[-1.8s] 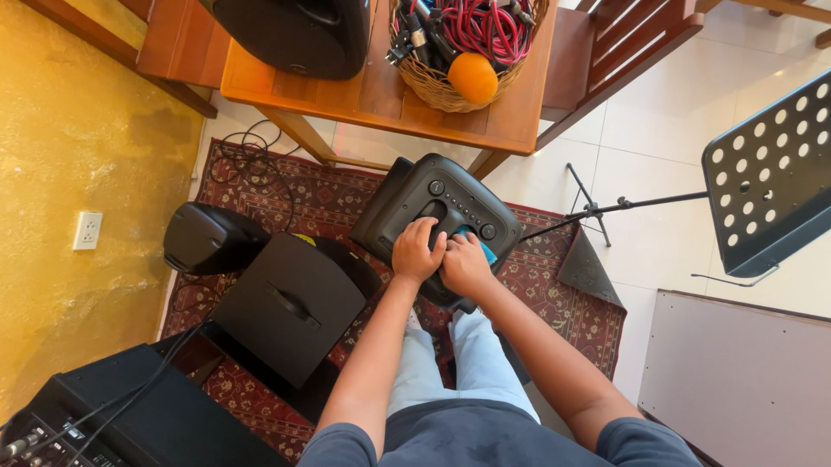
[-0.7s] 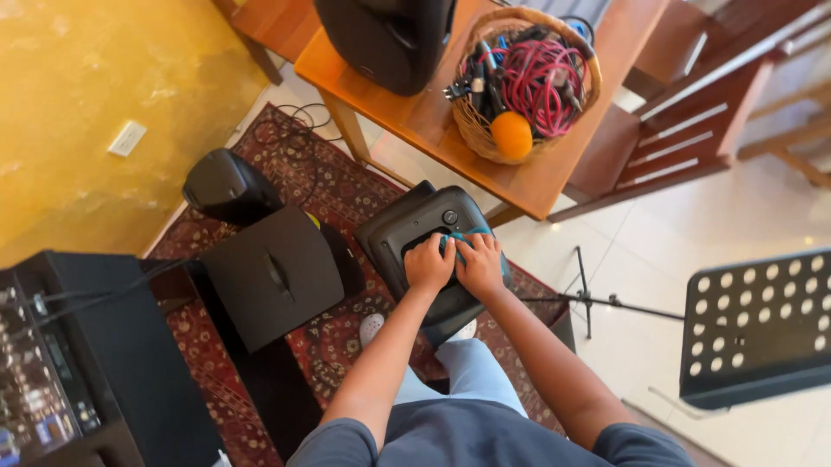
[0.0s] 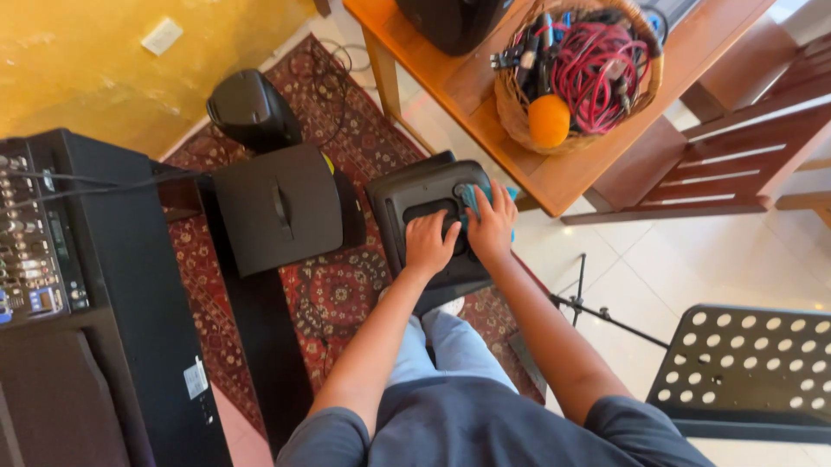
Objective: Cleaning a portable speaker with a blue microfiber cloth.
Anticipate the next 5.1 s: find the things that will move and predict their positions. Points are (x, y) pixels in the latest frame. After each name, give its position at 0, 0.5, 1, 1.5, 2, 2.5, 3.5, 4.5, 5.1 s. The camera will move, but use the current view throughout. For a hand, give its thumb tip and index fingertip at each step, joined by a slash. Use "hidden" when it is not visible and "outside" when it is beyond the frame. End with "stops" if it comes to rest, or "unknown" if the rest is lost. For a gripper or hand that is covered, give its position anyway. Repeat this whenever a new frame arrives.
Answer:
black portable speaker with knobs: (436, 233) (436, 232) (444, 240) (443, 238) (444, 232) (450, 234) (435, 226) (450, 219) (443, 226)
blue microfiber cloth: (483, 200) (467, 195) (463, 198) (456, 193) (458, 185) (424, 189) (421, 182) (401, 189) (402, 201)
left hand: (457, 227)/(444, 213) (459, 232)/(449, 217) (461, 226)/(452, 225) (458, 225)/(452, 229) (460, 223)/(452, 222) (436, 201)/(421, 204) (432, 199)/(429, 180) (416, 202)/(409, 192) (408, 204)/(396, 185)
right hand: (470, 209)/(477, 188) (456, 207)/(465, 184) (453, 218)/(444, 199) (452, 213)/(439, 198) (466, 200)/(448, 184) (433, 190)/(426, 173) (431, 204)/(445, 182) (432, 210)/(442, 187) (431, 214)/(441, 190)

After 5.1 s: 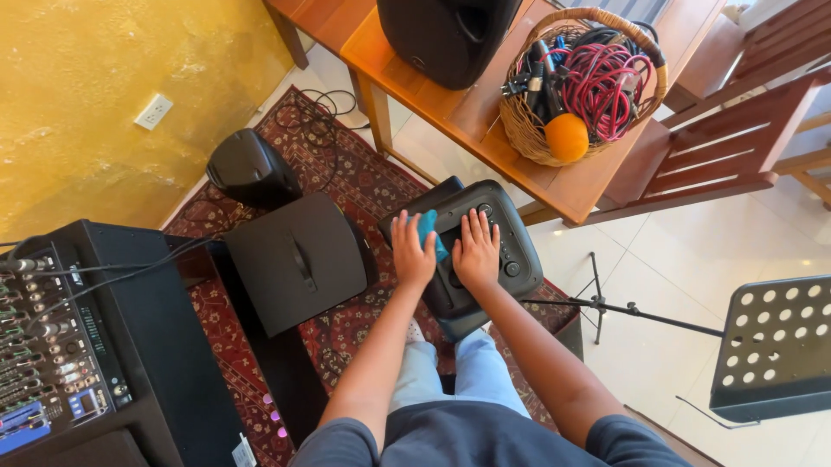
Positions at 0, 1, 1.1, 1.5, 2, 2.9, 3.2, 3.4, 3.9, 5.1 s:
black portable speaker with knobs: (473, 252) (464, 251) (464, 247) (465, 248) (463, 256) (468, 267) (463, 266) (459, 266) stops
blue microfiber cloth: (427, 232) (421, 259) (428, 244) (412, 266) (421, 272) (406, 285) (406, 286) (401, 272) (406, 290) (427, 325)
left hand: (434, 234)/(419, 217) (430, 262)/(416, 245) (447, 248)/(440, 229) (410, 268)/(399, 257) (434, 267)/(418, 258) (413, 288)/(389, 279) (422, 288)/(388, 281) (427, 277)/(404, 263) (417, 292)/(393, 281) (427, 329)/(411, 316)
right hand: (458, 241)/(465, 216) (446, 242)/(449, 221) (450, 245)/(448, 223) (436, 259)/(440, 248) (451, 273)/(436, 250) (443, 258)/(459, 249) (441, 253)/(455, 248) (442, 259)/(451, 238) (441, 255)/(452, 231) (437, 262)/(447, 240)

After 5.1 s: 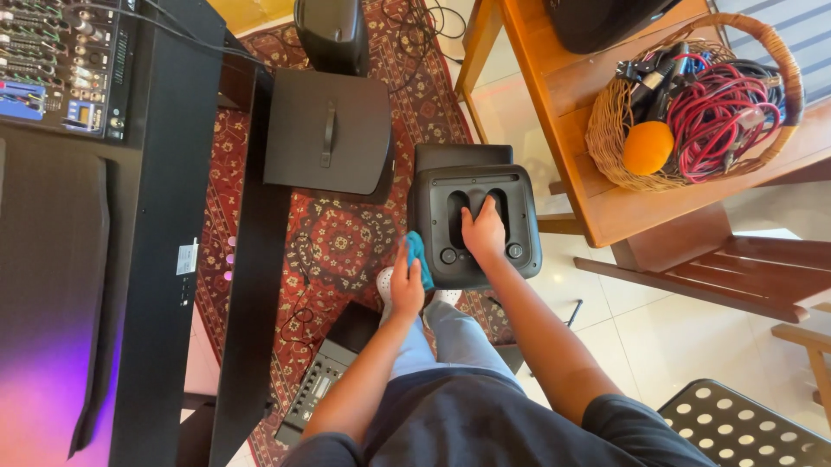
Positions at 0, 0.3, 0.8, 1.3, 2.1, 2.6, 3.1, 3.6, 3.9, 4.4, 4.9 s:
black portable speaker with knobs: (475, 226) (475, 227) (477, 225) (477, 234) (481, 245) (473, 244) (447, 230) (423, 216) (423, 215) (432, 211) (430, 211)
blue microfiber cloth: (417, 257) (426, 234) (429, 205) (434, 184) (464, 197) (491, 192) (473, 185) (486, 193) (471, 179) (483, 187) (486, 193)
left hand: (415, 260)/(408, 240) (434, 243)/(432, 224) (394, 206)/(405, 191) (443, 236)/(422, 215) (499, 246)/(480, 238) (489, 232)/(479, 229) (473, 220)/(457, 216) (448, 204)/(429, 200) (447, 202)/(427, 200) (453, 193)/(433, 198) (452, 189)/(430, 188)
right hand: (464, 210)/(486, 198) (462, 211)/(485, 197) (415, 231)/(428, 196) (442, 190)/(444, 170) (478, 204)/(470, 185) (507, 206)/(492, 185) (477, 198)/(480, 170) (486, 209)/(484, 186) (472, 187)/(478, 167) (477, 200)/(487, 177) (478, 208)/(491, 185)

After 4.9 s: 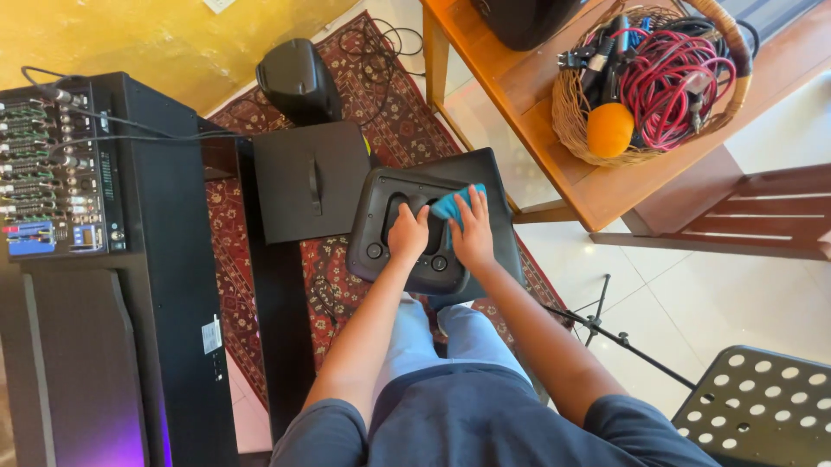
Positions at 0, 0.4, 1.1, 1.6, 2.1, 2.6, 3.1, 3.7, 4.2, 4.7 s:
black portable speaker with knobs: (413, 233) (407, 242) (412, 226) (427, 233) (441, 229) (442, 230) (440, 233) (438, 228) stops
blue microfiber cloth: (454, 204) (456, 204) (459, 224) (489, 227) (495, 219) (506, 227) (500, 238) (490, 247) (484, 252) (477, 252)
left hand: (426, 208)/(407, 213) (424, 212)/(408, 215) (435, 207)/(432, 214) (448, 212)/(440, 220) (449, 234)/(449, 239) (465, 251)/(453, 238) (463, 249)/(450, 238) (453, 253)/(449, 237) stops
right hand: (452, 220)/(456, 195) (452, 215)/(471, 198) (454, 238)/(471, 218) (479, 241)/(495, 220) (479, 237)/(492, 215) (504, 234)/(523, 227) (497, 243)/(521, 236) (485, 252)/(508, 246) (485, 258)/(505, 251) (465, 262)/(486, 251)

